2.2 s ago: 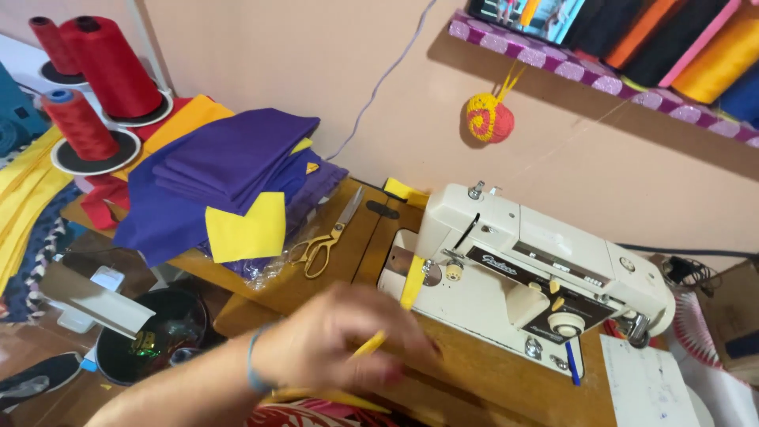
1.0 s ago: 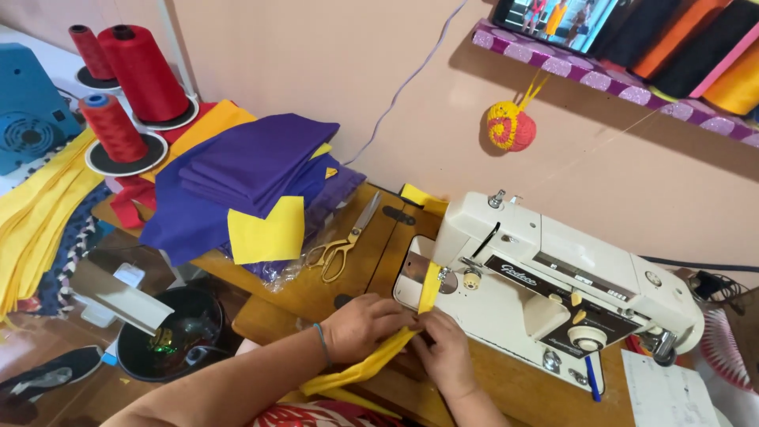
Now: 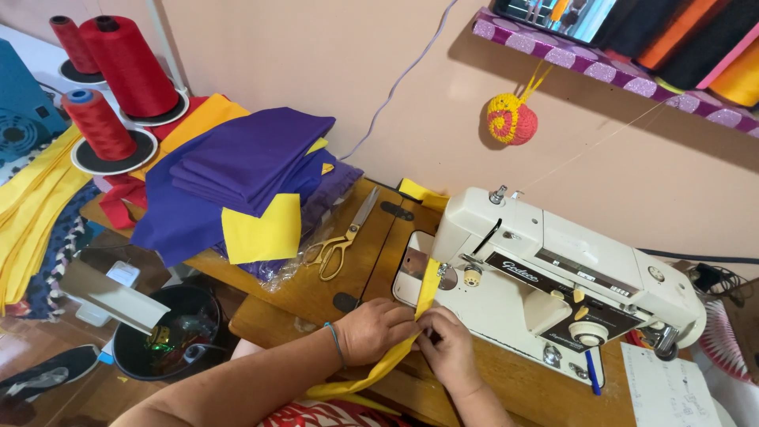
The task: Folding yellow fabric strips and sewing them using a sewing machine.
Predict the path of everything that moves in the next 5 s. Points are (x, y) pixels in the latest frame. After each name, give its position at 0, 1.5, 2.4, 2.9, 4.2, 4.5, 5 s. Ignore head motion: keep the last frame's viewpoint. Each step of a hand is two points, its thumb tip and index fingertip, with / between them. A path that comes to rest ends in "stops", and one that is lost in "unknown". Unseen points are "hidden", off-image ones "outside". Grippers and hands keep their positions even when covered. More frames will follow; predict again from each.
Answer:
long yellow fabric strip: (406, 344) (401, 341) (406, 334) (408, 331) (417, 317) stops
left hand: (419, 341)/(422, 325) (409, 329)/(419, 323) (411, 328)/(413, 323) (410, 327)/(415, 321) (424, 337)/(418, 331) (418, 332)/(416, 327) (417, 337)/(417, 331)
right hand: (415, 334)/(416, 331) (417, 329)/(417, 322) (416, 328)/(416, 324) (418, 327)/(415, 322) (425, 306)/(423, 302) (424, 301)/(420, 302) (430, 299)/(428, 290)

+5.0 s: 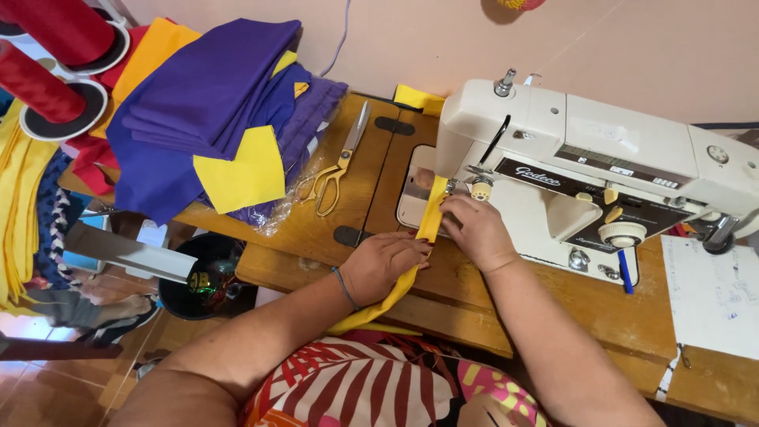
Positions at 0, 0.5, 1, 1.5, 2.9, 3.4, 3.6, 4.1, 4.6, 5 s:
long yellow fabric strip: (426, 236) (425, 235) (422, 234) (425, 236) (425, 270) (425, 254) (423, 255) (422, 259) (424, 256) (426, 249)
left hand: (425, 263)/(424, 258) (422, 263)/(422, 257) (422, 260)/(421, 253) (424, 263)/(426, 255) (450, 251)/(448, 211) (440, 271)/(444, 215) (436, 275)/(444, 217) (435, 284)/(439, 223) (438, 278)/(441, 217) (440, 267)/(443, 212)
right hand: (441, 219)/(438, 210) (445, 204)/(442, 205) (443, 206)/(441, 206) (438, 221)/(432, 217) (428, 299)/(420, 289) (424, 303)/(418, 294) (423, 304)/(417, 295) (473, 271)/(471, 252) (488, 259)/(493, 236) (487, 258)/(493, 236)

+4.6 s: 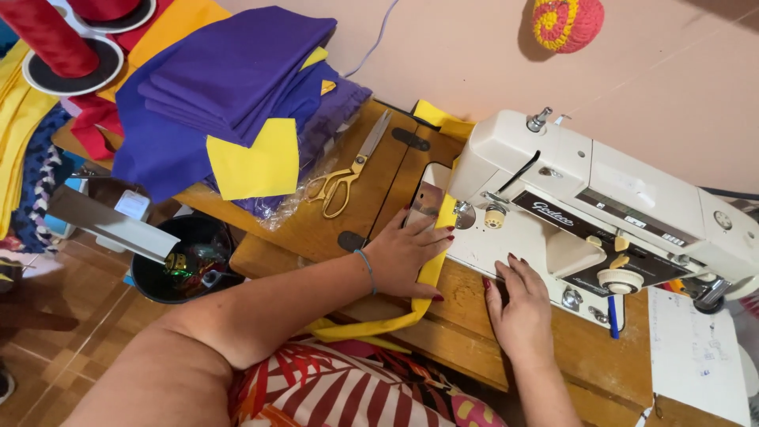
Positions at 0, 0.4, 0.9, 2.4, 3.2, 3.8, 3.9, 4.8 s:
long yellow fabric strip: (429, 273) (431, 266) (433, 258) (427, 259) (427, 254) (421, 256) (427, 254) (416, 269)
left hand: (441, 298)/(451, 237) (444, 287)/(453, 232) (447, 276)/(449, 219) (453, 243)/(449, 195) (457, 226)/(466, 187) (455, 233)/(469, 194) (441, 234)/(454, 203) (410, 286)/(395, 280)
right hand: (491, 286)/(499, 264) (490, 285)/(499, 264) (491, 285)/(499, 264) (490, 284)/(499, 264) (491, 284)/(500, 264) (495, 299)/(489, 286) (485, 328)/(482, 328) (433, 300)/(437, 303)

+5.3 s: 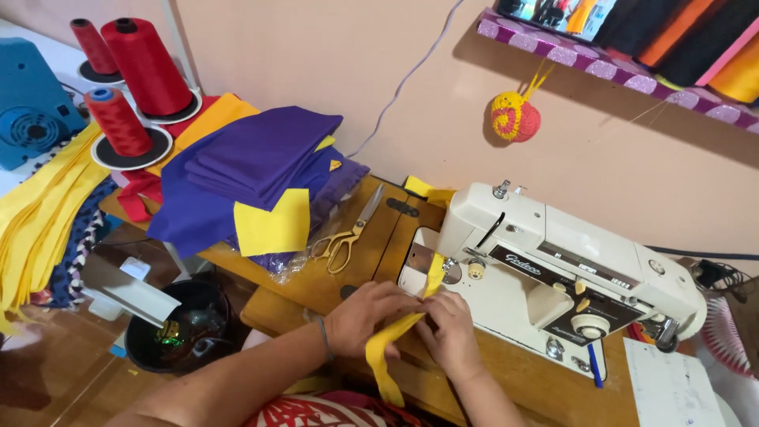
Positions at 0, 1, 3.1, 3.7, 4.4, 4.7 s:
long yellow fabric strip: (403, 324) (407, 316) (402, 309) (410, 317) (426, 333) (416, 331)
left hand: (399, 356)/(421, 307) (423, 323)/(422, 319) (386, 274)/(390, 307) (391, 319)/(393, 312) (435, 358)/(452, 309) (436, 337)/(442, 302)
right hand: (410, 319)/(418, 309) (424, 321)/(425, 319) (429, 359)/(422, 348) (422, 332)/(423, 303) (424, 321)/(415, 315) (426, 326)/(416, 314)

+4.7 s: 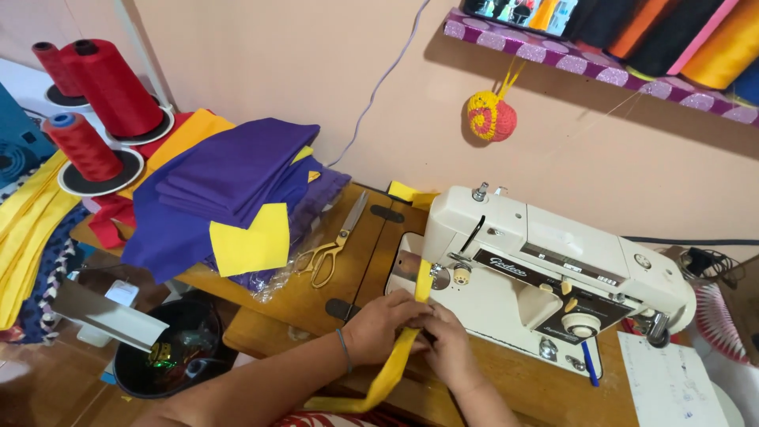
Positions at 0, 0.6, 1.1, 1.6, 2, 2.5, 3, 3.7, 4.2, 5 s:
left hand: (426, 346)/(431, 310) (416, 335)/(419, 329) (413, 335)/(411, 328) (402, 322)/(412, 318) (403, 327)/(415, 325) (404, 327)/(412, 325) (405, 329)/(414, 325) (399, 327)/(416, 324) (406, 330)/(414, 323) (406, 329)/(412, 324)

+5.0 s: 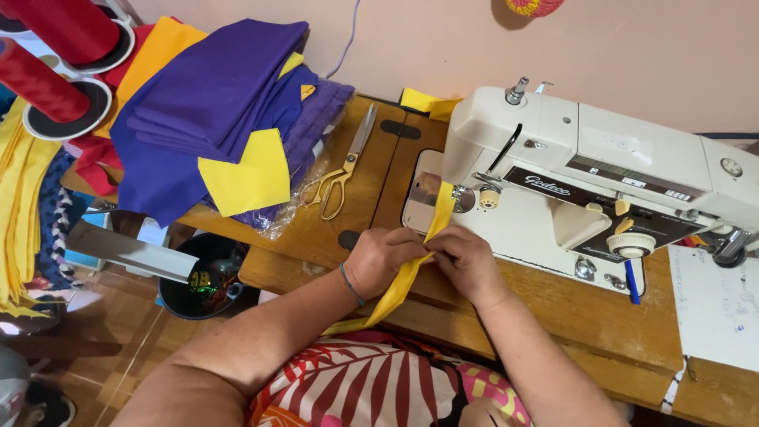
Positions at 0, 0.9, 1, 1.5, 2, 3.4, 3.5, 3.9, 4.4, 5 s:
long yellow fabric strip: (415, 263) (412, 272) (413, 274) (414, 275) (417, 287) (418, 273) (418, 276) (424, 248) (426, 265) (426, 269)
left hand: (422, 257)/(427, 252) (421, 259)/(432, 256) (419, 259)/(431, 257) (421, 255)/(428, 255) (434, 277)/(432, 272) (431, 269)/(431, 262) (431, 272)/(432, 264) (429, 275)/(433, 268) (422, 246)/(444, 225) (444, 235)/(452, 217)
right hand: (430, 253)/(423, 247) (429, 259)/(425, 254) (427, 260)/(424, 254) (427, 259)/(422, 253) (444, 237)/(439, 231) (444, 230)/(437, 229) (443, 231)/(436, 231) (433, 255)/(429, 254) (428, 288)/(425, 285) (426, 296)/(423, 290)

